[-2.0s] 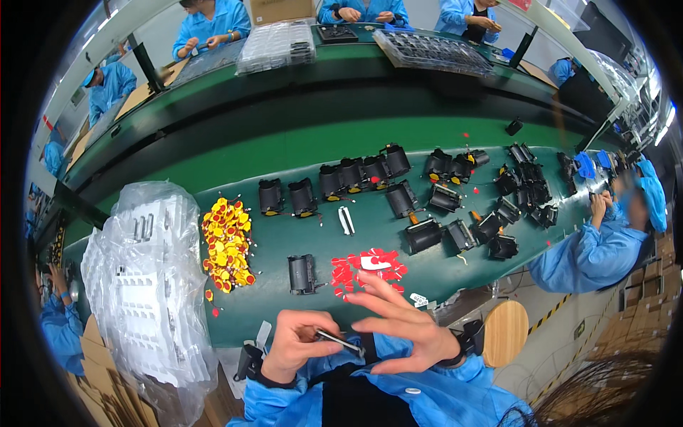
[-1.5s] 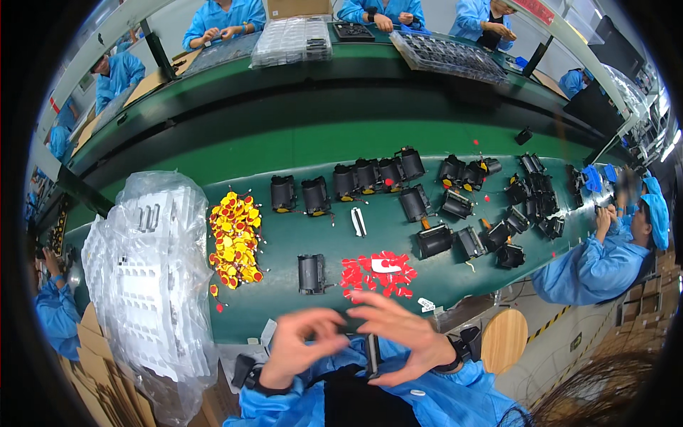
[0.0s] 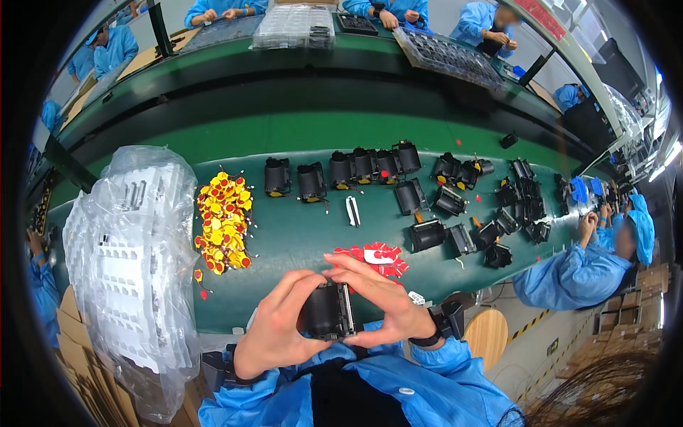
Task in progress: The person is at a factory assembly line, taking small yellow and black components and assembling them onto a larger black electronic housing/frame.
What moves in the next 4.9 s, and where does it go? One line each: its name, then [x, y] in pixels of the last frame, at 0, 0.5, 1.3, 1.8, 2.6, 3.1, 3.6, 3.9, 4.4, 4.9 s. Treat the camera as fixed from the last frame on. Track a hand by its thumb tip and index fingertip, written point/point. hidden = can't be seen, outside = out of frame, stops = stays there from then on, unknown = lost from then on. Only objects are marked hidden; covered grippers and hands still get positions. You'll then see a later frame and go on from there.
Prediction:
black plastic housing: [322, 312] [332, 312] [327, 327] [298, 331] [319, 329] [323, 339] [309, 354] [298, 334] [347, 117] [331, 115]
black and silver roller mechanism: [346, 310] [357, 309] [353, 323] hidden hidden hidden hidden hidden hidden hidden
left hand: [333, 330]/[325, 280] [340, 338]/[335, 282] [338, 348]/[329, 293] [316, 335]/[298, 304] [324, 326]/[317, 305] [309, 329]/[313, 305] [319, 339]/[321, 323] [319, 331]/[306, 297] [243, 369]/[240, 355] [114, 253]/[113, 253]
right hand: [346, 338]/[334, 275] [355, 335]/[349, 283] [354, 345]/[343, 290] [333, 345]/[311, 286] [336, 328]/[340, 325] [327, 332]/[327, 326] [328, 354]/[335, 346] [320, 342]/[328, 334] [350, 112]/[358, 108] [341, 135]/[358, 135]

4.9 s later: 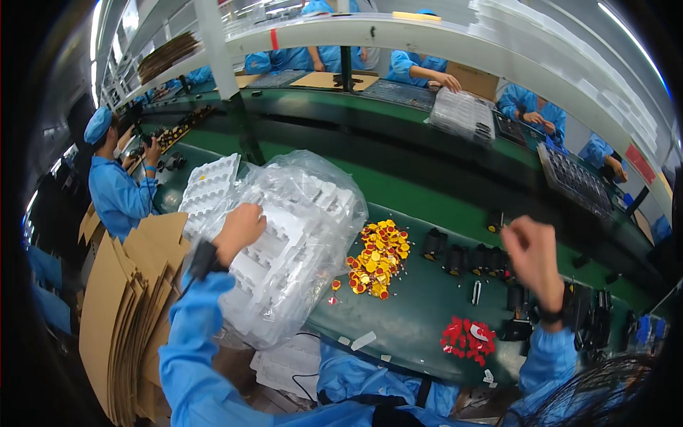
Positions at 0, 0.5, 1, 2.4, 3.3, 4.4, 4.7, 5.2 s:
second black and silver roller mechanism: hidden hidden hidden [397, 353] [414, 339] [419, 359] [456, 359] [490, 353]
left hand: [260, 220]/[258, 219] [255, 201]/[253, 197] [241, 188]/[242, 181] [378, 365]/[401, 341] [417, 337]/[423, 341] [424, 363]/[414, 359] [452, 363]/[446, 357] [468, 293]/[459, 289]
right hand: [503, 236]/[512, 239] [455, 379]/[461, 374] [430, 381]/[434, 377] [399, 359]/[396, 325] [422, 359]/[426, 343] [426, 373]/[438, 346] [451, 370]/[472, 349] [478, 362]/[510, 338]

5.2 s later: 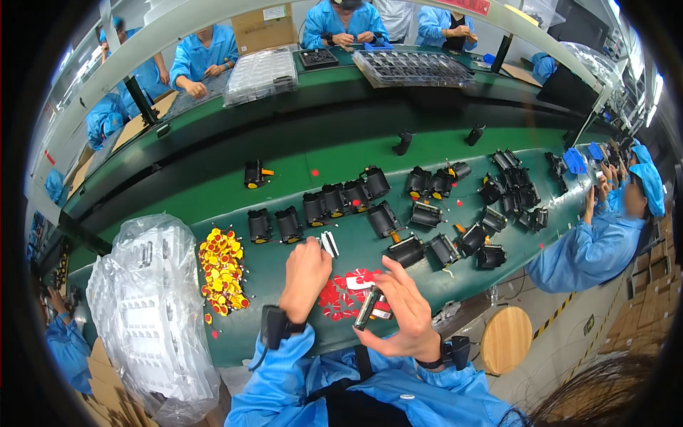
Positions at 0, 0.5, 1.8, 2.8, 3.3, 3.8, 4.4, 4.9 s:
second black plastic housing: [259, 225] [259, 225] [271, 273] [293, 324] [294, 329] [292, 330] [290, 325] [296, 325]
second black and silver roller mechanism: [367, 307] [328, 310] [348, 319] [313, 317] [310, 319] stops
left hand: [323, 249]/[314, 250] [331, 325]/[331, 321] [274, 294]/[257, 250] [296, 349]/[279, 300] [300, 351]/[283, 301] [302, 349]/[284, 304] [302, 348]/[287, 299] [308, 343]/[288, 297]
right hand: [364, 322]/[378, 282] [326, 324]/[347, 290] [348, 346]/[339, 290] [322, 340]/[297, 290] [323, 351]/[289, 292] [320, 353]/[295, 297] [319, 353]/[303, 293] [323, 337]/[304, 293]

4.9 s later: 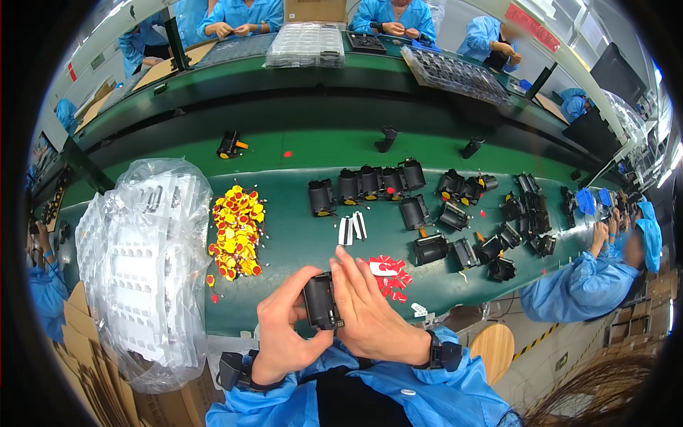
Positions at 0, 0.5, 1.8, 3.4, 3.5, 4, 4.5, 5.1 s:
second black plastic housing: [320, 302] [330, 302] [301, 287] [278, 136] stops
second black and silver roller mechanism: [335, 303] [346, 286] hidden hidden hidden hidden hidden hidden
small yellow disc: hidden hidden hidden hidden [256, 285] [317, 318] [357, 322] [447, 301]
left hand: [329, 323]/[320, 271] [336, 327]/[323, 280] [281, 315]/[259, 287] [252, 293]/[248, 298] [255, 295]/[252, 298] [307, 322]/[315, 325] [340, 336]/[346, 333] [367, 300]/[356, 296]
right hand: [342, 319]/[337, 269] [346, 301]/[356, 301] [316, 285]/[330, 281] [329, 336]/[329, 332] [312, 326]/[310, 318] [323, 325]/[320, 333] [355, 328]/[349, 337] [447, 308]/[438, 318]

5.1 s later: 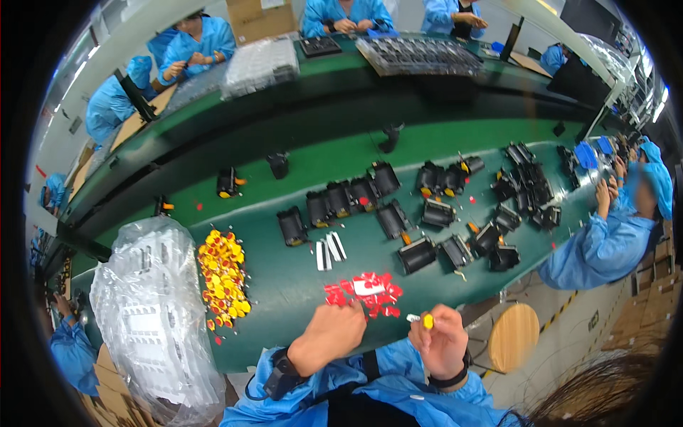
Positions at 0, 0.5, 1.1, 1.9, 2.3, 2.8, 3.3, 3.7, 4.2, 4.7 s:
third black plastic housing: [277, 164] [277, 164] [324, 339] [309, 352] [337, 401] [286, 393] [275, 215] [269, 217] stops
small yellow disc: [428, 321] [414, 322] [354, 349] [319, 372] [329, 420] [304, 358] [283, 286] [273, 234] stops
left hand: [360, 317]/[348, 315] [268, 155]/[249, 152] [345, 363]/[332, 348] [337, 379]/[326, 372] [352, 420]/[339, 409] [317, 414]/[306, 405] [282, 233]/[282, 227] [237, 276]/[228, 256] [246, 338]/[238, 338] [322, 356]/[321, 353]
right hand: [441, 318]/[432, 329] [423, 319]/[418, 328] [367, 344]/[356, 349] [337, 373]/[335, 358] [358, 413]/[331, 388] [336, 404]/[312, 364] [377, 350]/[375, 330] [365, 348]/[357, 338] [337, 360]/[332, 356] [311, 352]/[303, 343]

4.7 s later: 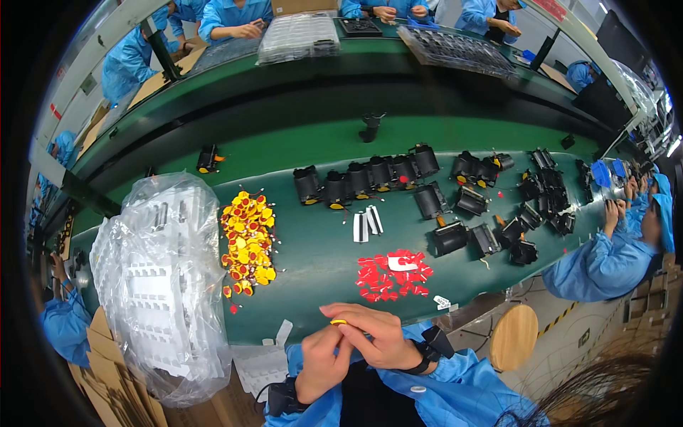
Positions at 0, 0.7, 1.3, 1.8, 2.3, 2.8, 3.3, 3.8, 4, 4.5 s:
fourth black plastic housing: [370, 128] [370, 128] [370, 128] [370, 128] [382, 203] [365, 285] [377, 319] [320, 258] [322, 244] [315, 253]
small yellow disc: [338, 321] [364, 326] [432, 295] [436, 293] [420, 291] [365, 308] [372, 336] hidden hidden hidden
left hand: [350, 332]/[348, 329] [356, 334]/[361, 330] [352, 276]/[342, 278] [359, 152]/[324, 163] [383, 218]/[379, 198] [366, 317]/[364, 298] [373, 342]/[367, 332] [331, 285]/[323, 279] [331, 263]/[327, 254] [160, 242]/[161, 236]
right hand: [342, 326]/[336, 316] [376, 326]/[369, 332] [441, 296]/[434, 303] [443, 295]/[437, 301] [429, 297]/[424, 297] [375, 310]/[382, 307] [378, 341]/[370, 295] [367, 312]/[377, 258] [405, 297]/[403, 273] [377, 320]/[372, 316]

